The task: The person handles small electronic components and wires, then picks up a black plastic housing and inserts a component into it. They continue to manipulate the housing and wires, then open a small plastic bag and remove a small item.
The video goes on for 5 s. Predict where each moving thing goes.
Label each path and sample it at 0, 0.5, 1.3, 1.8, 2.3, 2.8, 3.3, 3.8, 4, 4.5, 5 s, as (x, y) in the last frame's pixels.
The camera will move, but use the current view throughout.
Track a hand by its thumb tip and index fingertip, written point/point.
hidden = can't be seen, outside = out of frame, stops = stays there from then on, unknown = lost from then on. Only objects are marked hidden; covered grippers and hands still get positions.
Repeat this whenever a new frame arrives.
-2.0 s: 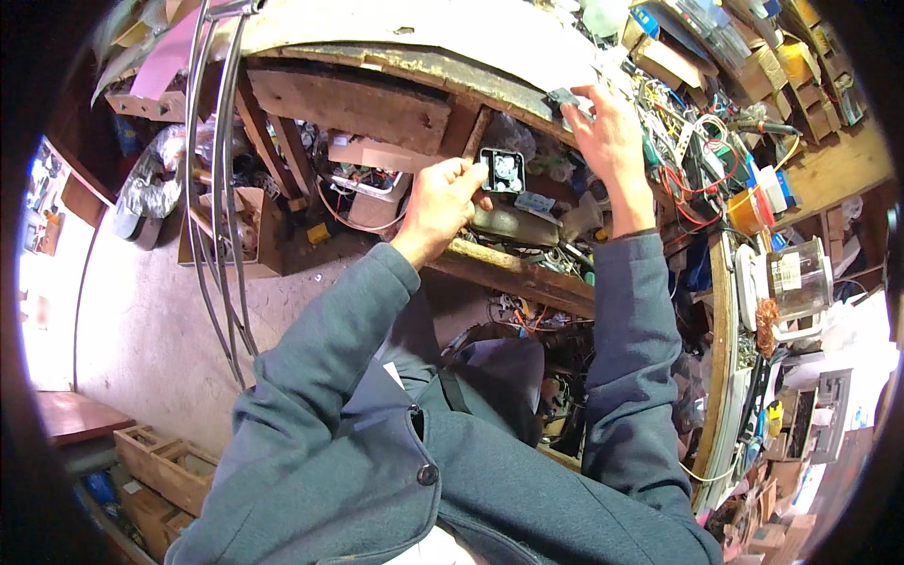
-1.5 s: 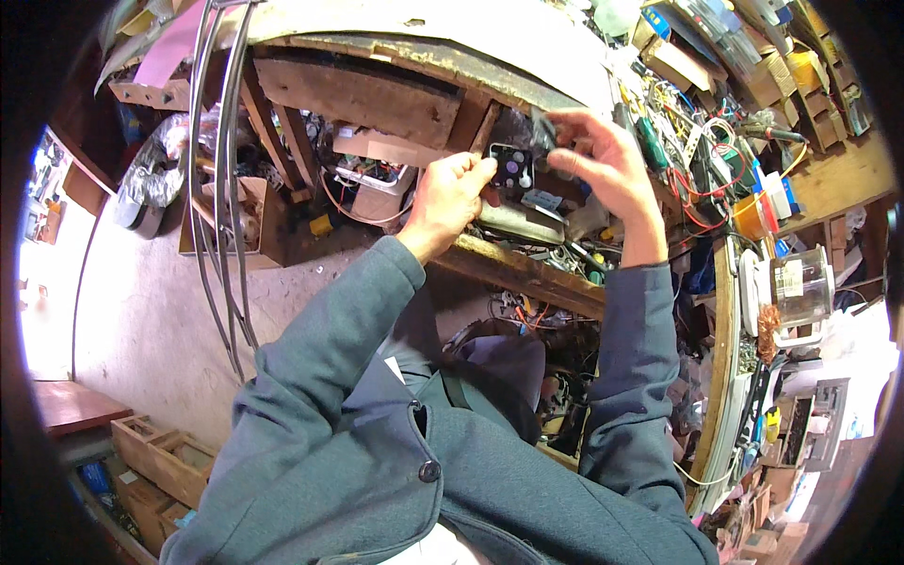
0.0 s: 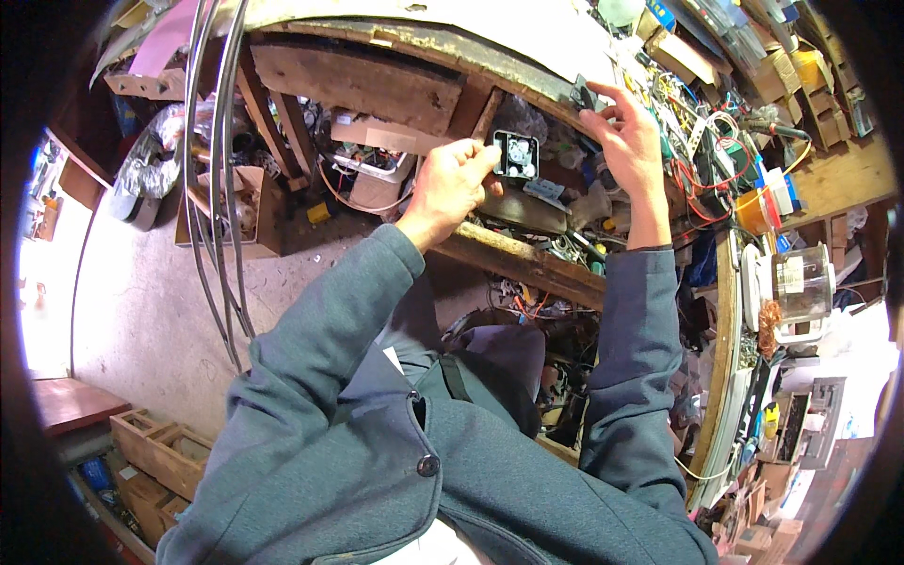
small black plastic cover: (583, 93) (532, 139) (523, 148) (592, 94) stops
right hand: (583, 116)/(588, 87) (545, 174)/(541, 122) (534, 181)/(535, 138) (582, 107)/(592, 89) (532, 178)/(527, 171) (528, 170)/(529, 168) (530, 172)/(534, 163) (529, 174)/(528, 173) (530, 174)/(532, 173) (542, 166)/(544, 157) (547, 158)/(549, 150)

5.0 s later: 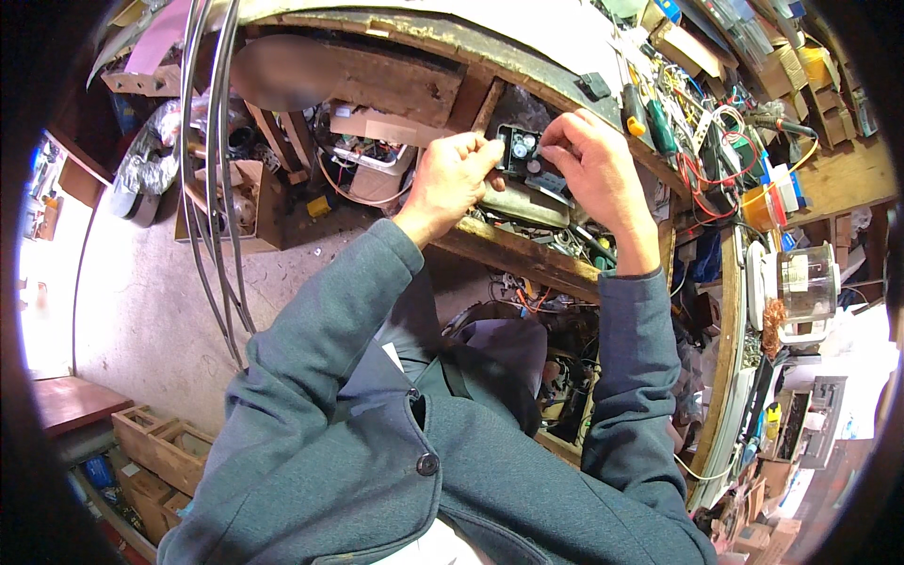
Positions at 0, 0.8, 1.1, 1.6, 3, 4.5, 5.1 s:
small black plastic cover: (595, 86) (595, 86) (595, 86) (607, 74) (529, 148) stops
left hand: (502, 143)/(502, 159) (501, 144)/(503, 158) (499, 143)/(502, 158) (503, 143)/(504, 162) (501, 142)/(501, 162) (501, 144)/(503, 161) (518, 166)/(509, 170)
right hand: (550, 150)/(552, 142) (539, 159)/(545, 152) (564, 118)/(573, 112) (606, 83)/(607, 67) (539, 180)/(537, 147) (534, 166)/(532, 138) (529, 170)/(528, 147)

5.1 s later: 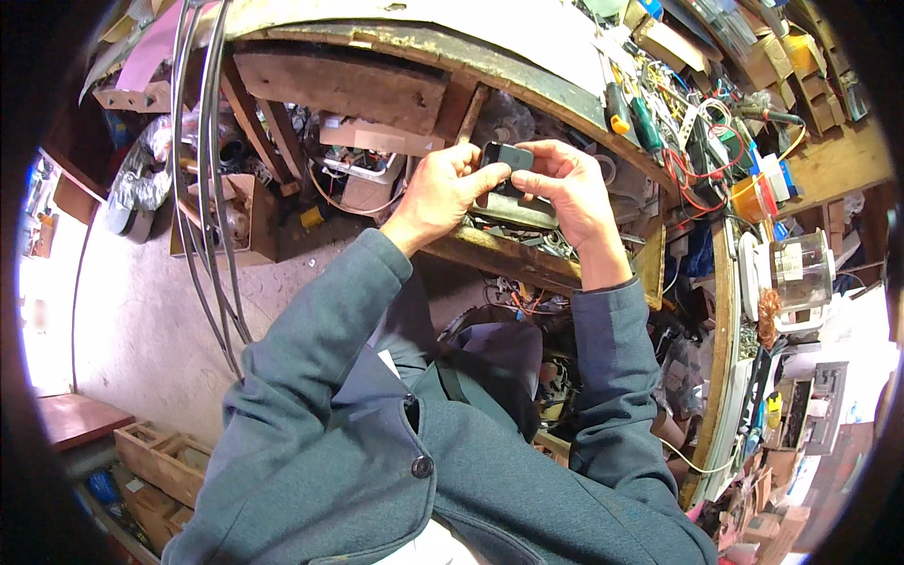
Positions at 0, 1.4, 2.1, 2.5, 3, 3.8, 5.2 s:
black plastic housing with white gears: (503, 161) (507, 163) (499, 157) (499, 162) (506, 164) (414, 152) hidden
small black plastic cover: (516, 157) (512, 160) (509, 156) (505, 161) (512, 163) (419, 148) hidden
left hand: (503, 169)/(495, 175) (500, 174)/(499, 164) (509, 175)/(505, 165) (507, 184)/(500, 169) (500, 181)/(482, 162) (409, 169)/(404, 173) (331, 256)/(333, 269)
right hand: (514, 174)/(513, 151) (512, 184)/(518, 165) (523, 175)/(517, 151) (530, 177)/(512, 163) (534, 172)/(519, 181) (507, 191)/(516, 153) (425, 158)/(432, 152)

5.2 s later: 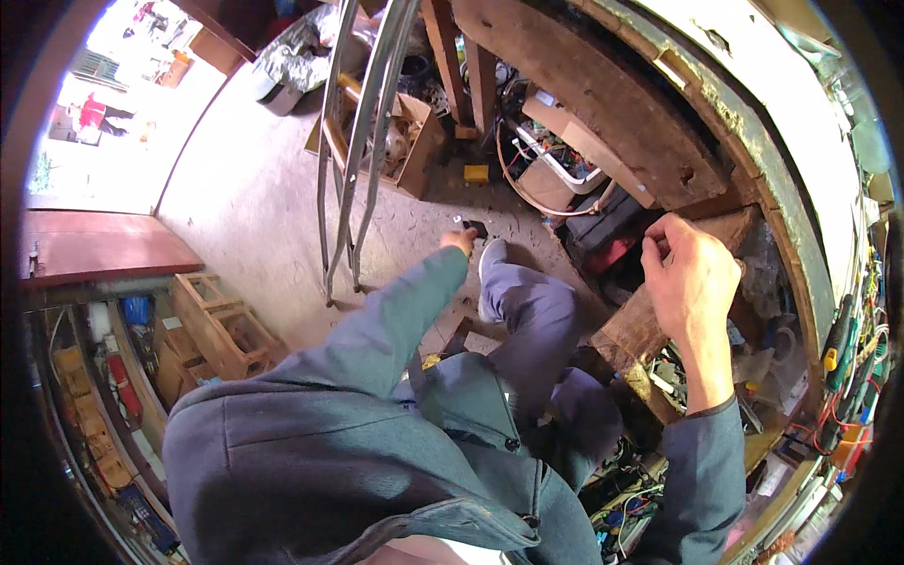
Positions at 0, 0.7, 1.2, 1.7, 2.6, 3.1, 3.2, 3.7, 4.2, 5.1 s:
left hand: (477, 229)/(473, 243) (459, 202)/(462, 210) (499, 228)/(509, 215) (697, 265)/(715, 247) (725, 347)/(737, 319) (741, 345)/(727, 349) (743, 352)/(731, 352) (739, 356)/(730, 358) (739, 358)/(731, 360) (731, 375)/(728, 369)
right hand: (652, 243)/(662, 239) (647, 234)/(657, 235) (648, 217)/(658, 217) (733, 314)/(731, 305) (725, 369)/(732, 367) (760, 368)/(762, 369) (757, 381)/(761, 381) (748, 392)/(751, 389) (747, 391)/(751, 388) (754, 390)/(757, 379)

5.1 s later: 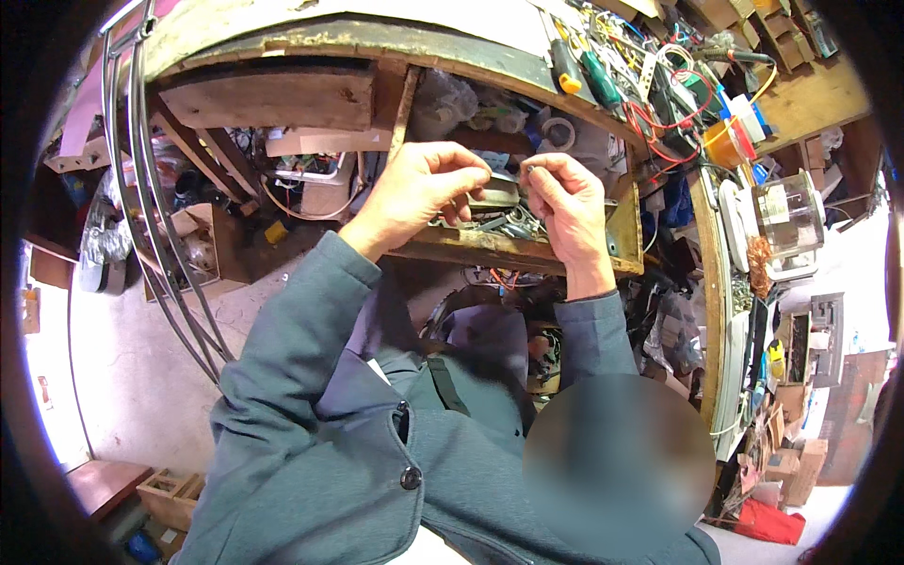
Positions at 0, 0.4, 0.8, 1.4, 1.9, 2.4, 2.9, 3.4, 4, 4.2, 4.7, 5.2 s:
right hand: (532, 171)/(526, 163) (498, 175)/(494, 164) (493, 179)/(493, 169) (493, 182)/(494, 174) (495, 178)/(496, 173) (491, 179)/(493, 171) (503, 177)/(499, 173) (508, 176)/(504, 172) (545, 177)/(537, 174) (574, 215)/(555, 214) (383, 260)/(395, 204) (487, 183)/(494, 167)

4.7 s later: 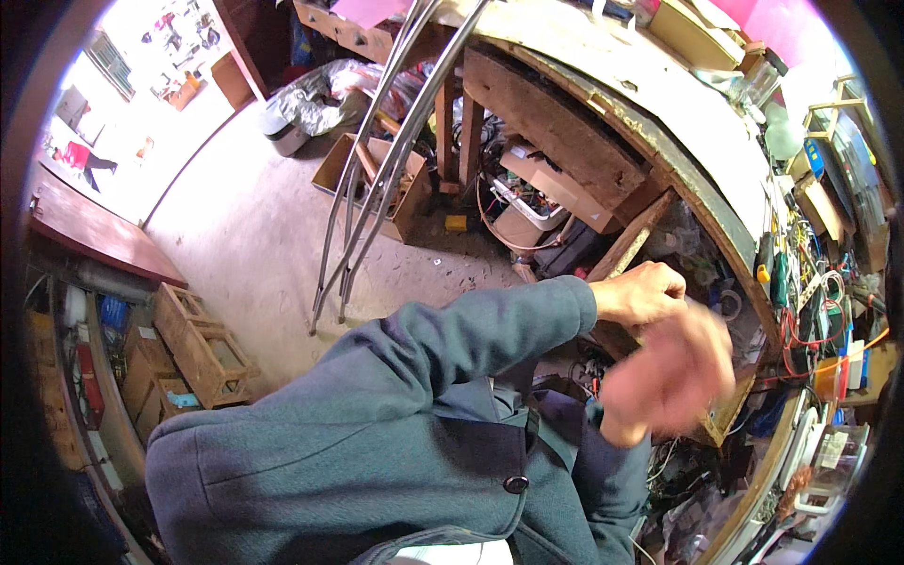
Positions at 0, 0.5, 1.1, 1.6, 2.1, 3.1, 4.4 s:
right hand: (665, 320)/(693, 296) (684, 313)/(695, 305) (689, 329)/(696, 325) (713, 366)/(718, 362) (708, 368)/(712, 363) (706, 363)/(713, 362) (774, 445)/(775, 449)

